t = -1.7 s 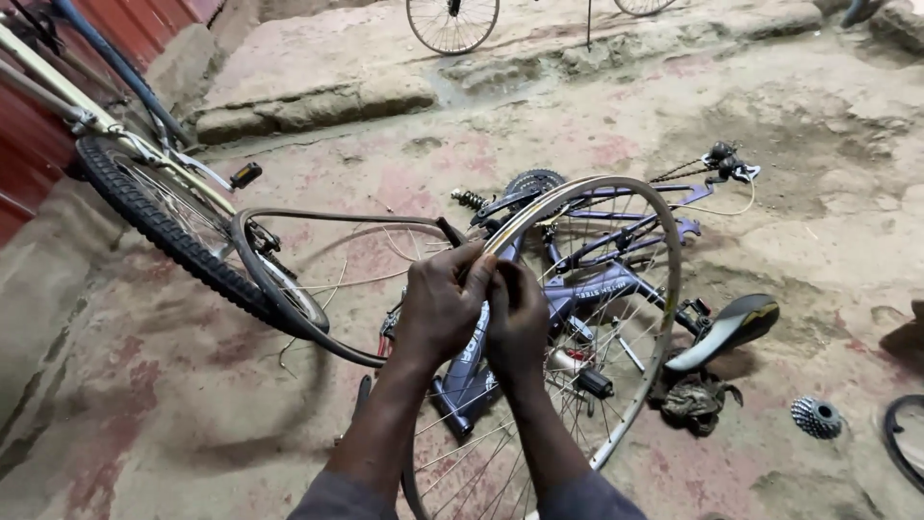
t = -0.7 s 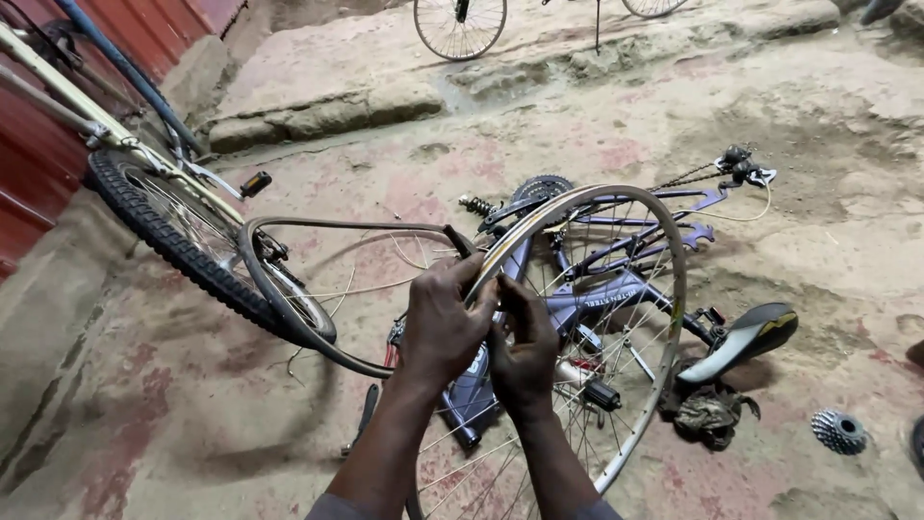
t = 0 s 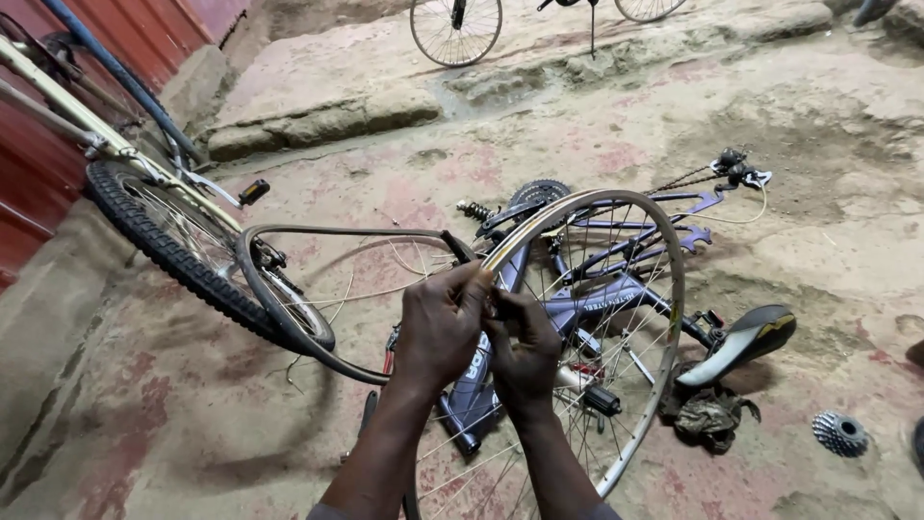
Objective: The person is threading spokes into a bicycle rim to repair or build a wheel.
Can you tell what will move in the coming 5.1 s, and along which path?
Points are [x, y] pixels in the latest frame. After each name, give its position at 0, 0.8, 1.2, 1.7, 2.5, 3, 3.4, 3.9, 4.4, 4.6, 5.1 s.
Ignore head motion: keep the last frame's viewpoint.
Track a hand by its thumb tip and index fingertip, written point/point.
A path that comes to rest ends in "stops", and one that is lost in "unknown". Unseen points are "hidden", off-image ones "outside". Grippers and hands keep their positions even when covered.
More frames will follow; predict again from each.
left hand: [486, 272]/[497, 280] [479, 271]/[485, 265] [482, 274]/[486, 265] [487, 270]/[485, 262] [498, 283]/[489, 262] [482, 276]/[476, 271] [482, 276]/[485, 274] [479, 286]/[488, 281] [471, 281]/[487, 274] stops
right hand: [480, 312]/[492, 298] [493, 308]/[492, 293] [488, 308]/[479, 298] [509, 291]/[485, 301] [515, 291]/[514, 282] [486, 314]/[488, 285] [482, 314]/[500, 289] [506, 291]/[495, 300] [492, 315]/[480, 303] [504, 288]/[499, 290] [488, 306]/[482, 305]

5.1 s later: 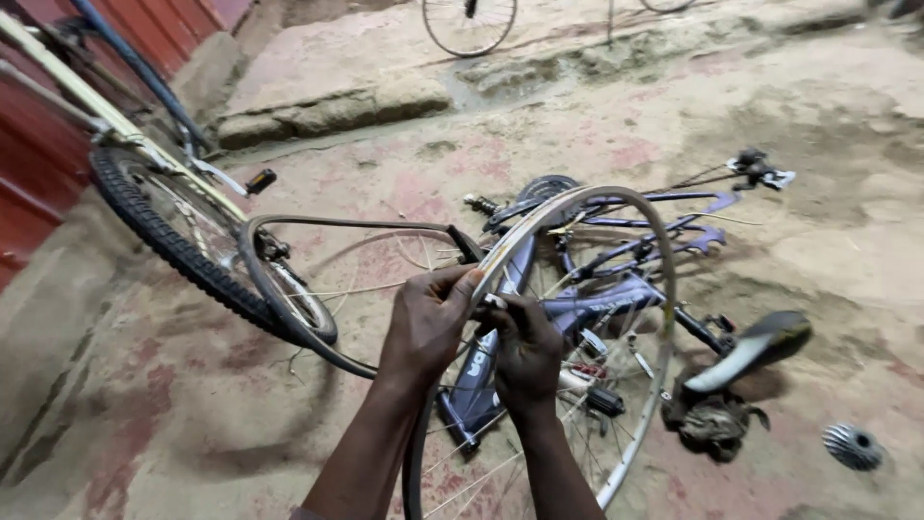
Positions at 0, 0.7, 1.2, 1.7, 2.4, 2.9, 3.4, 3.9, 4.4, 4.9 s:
bare spoked bicycle wheel: [549, 384] [570, 407] [607, 467] [615, 479] [623, 424] [604, 362] [574, 377] [620, 395] [605, 392] [601, 391]
small round metal spoke wrench: [491, 308] [535, 330] [550, 373] [552, 385] [545, 347] [532, 288] [525, 288] [527, 311] [511, 308] [508, 314]
left hand: [475, 273]/[492, 269] [524, 291]/[538, 286] [536, 334]/[544, 322] [537, 352]/[547, 348] [535, 316]/[545, 308] [505, 264]/[515, 261] [507, 250]/[508, 251] [514, 277]/[520, 276] [500, 280]/[508, 276] [501, 277]/[506, 274]
right hand: [493, 306]/[488, 304] [549, 326]/[535, 325] [562, 365]/[537, 364] [526, 413]/[551, 357] [564, 337]/[538, 334] [529, 294]/[531, 275] [549, 280]/[525, 271] [537, 301]/[541, 290] [489, 331]/[518, 280] [526, 303]/[516, 293]

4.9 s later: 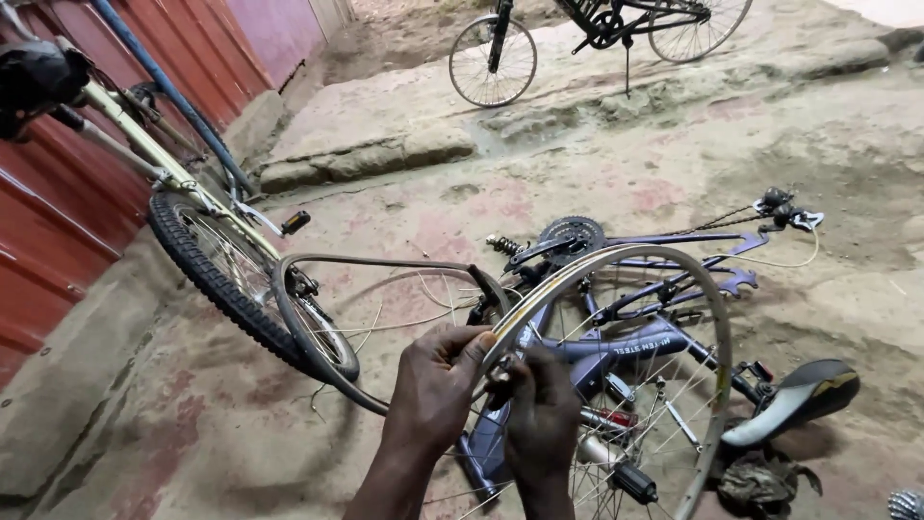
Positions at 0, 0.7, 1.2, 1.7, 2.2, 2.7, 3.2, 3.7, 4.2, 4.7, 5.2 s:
bare spoked bicycle wheel: [582, 455] [587, 459] [582, 460] [588, 476] [582, 468] stops
small round metal spoke wrench: [500, 376] [504, 374] [509, 375] [515, 370] [512, 363] [510, 366] [511, 362] [520, 361] [519, 359] [509, 358] [511, 371]
left hand: [490, 344]/[497, 339] [493, 345]/[496, 342] [488, 349]/[504, 328] [490, 338]/[494, 355] [497, 342]/[503, 347] [493, 344]/[503, 345] [500, 350]/[507, 338] [506, 352]/[522, 334] [508, 349]/[518, 345] [494, 350]/[510, 332] [502, 345]/[508, 334]
right hand: [515, 366]/[507, 355] [511, 369]/[513, 350] [489, 393]/[514, 348] [497, 388]/[524, 343] [493, 385]/[516, 339] [493, 387]/[509, 342] [505, 378]/[509, 343] [520, 367]/[519, 350] [535, 339]/[505, 379] [520, 349]/[502, 364] [521, 366]/[524, 363]

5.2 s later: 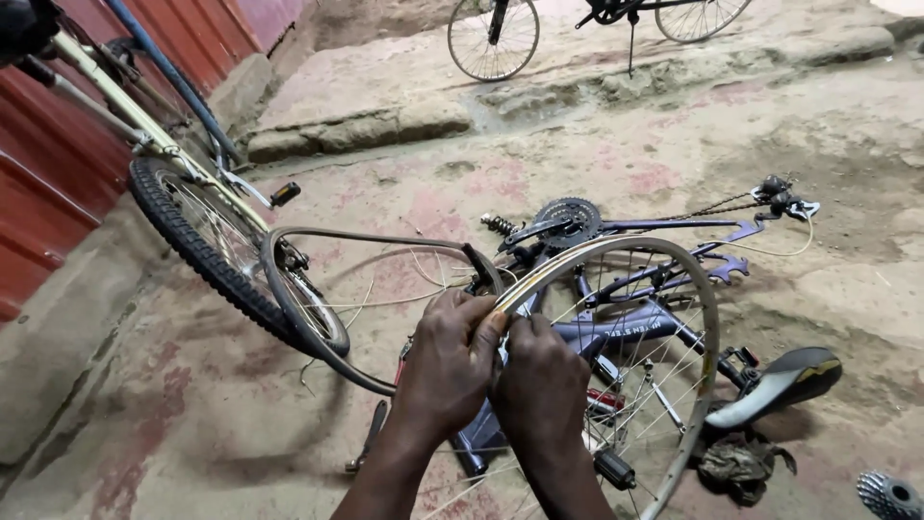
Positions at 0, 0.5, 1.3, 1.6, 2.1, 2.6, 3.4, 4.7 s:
small round metal spoke wrench: [504, 347] [512, 331] [512, 333] [512, 334] [512, 332] [516, 335] [517, 340] [537, 350]
left hand: [496, 320]/[503, 309] [498, 323]/[506, 314] [499, 320]/[504, 319] [501, 318]/[498, 310] [499, 316]/[500, 319] [499, 337]/[505, 310] [505, 327]/[503, 332] [525, 329]/[518, 326]
right hand: [515, 343]/[518, 340] [497, 350]/[515, 314] [502, 340]/[522, 308] [507, 342]/[523, 300] [502, 337]/[522, 302] [501, 354]/[515, 314] [505, 360]/[523, 311] [536, 349]/[524, 330]

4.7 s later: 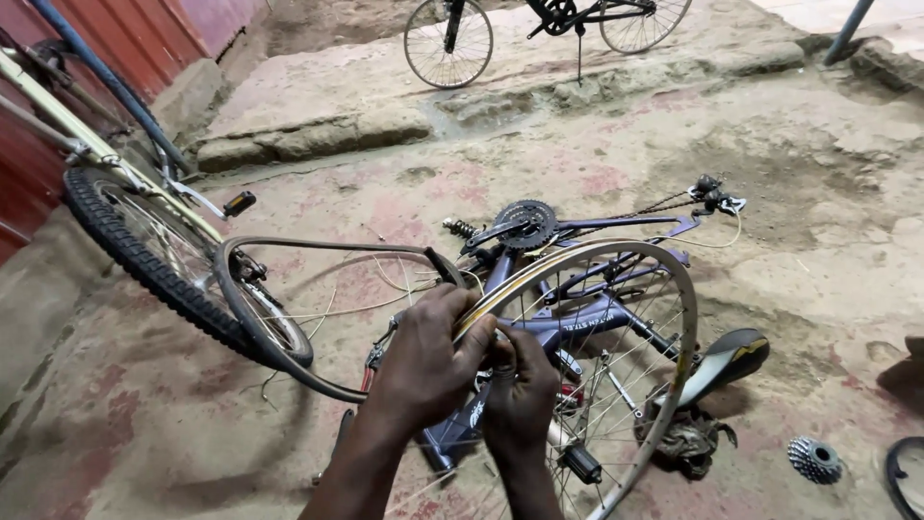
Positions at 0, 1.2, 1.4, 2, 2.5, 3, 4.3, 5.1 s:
bare spoked bicycle wheel: [544, 439] [533, 446] [530, 421] [508, 416] [521, 423] [533, 411] [516, 420] [534, 410]
small round metal spoke wrench: [498, 341] hidden hidden hidden [488, 326] [490, 309] [494, 319] hidden
left hand: [486, 321]/[479, 319] [482, 320]/[459, 338] [478, 313]/[455, 325] [469, 303]/[464, 307] [478, 310]/[472, 301] [483, 307]/[479, 306] [476, 303]/[473, 312] [484, 313]/[485, 310]
right hand: [497, 340]/[485, 323] [482, 349]/[479, 321] [480, 357]/[497, 298] [463, 325]/[473, 331] [482, 331]/[463, 326] [500, 306]/[468, 360] [499, 337]/[487, 339] [499, 305]/[466, 316]

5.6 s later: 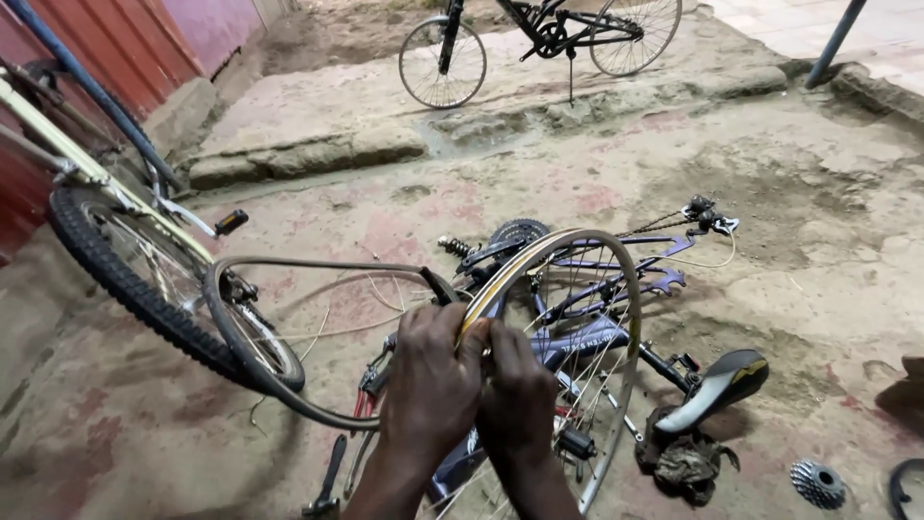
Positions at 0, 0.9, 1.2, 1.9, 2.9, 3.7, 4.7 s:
bare spoked bicycle wheel: [520, 428] [528, 442] [520, 436] [512, 435] [501, 428] [498, 435] [526, 430]
left hand: [480, 323]/[469, 327] [470, 325]/[465, 327] [470, 320]/[475, 335] [475, 319]/[474, 317] [455, 329]/[449, 308] [474, 325]/[470, 314] [492, 342]/[486, 327]
right hand: [479, 337]/[485, 325] [491, 338]/[467, 366] [476, 315]/[483, 364] [468, 359]/[473, 322] [625, 319]/[620, 317] [452, 350]/[467, 337] [486, 354]/[464, 362]

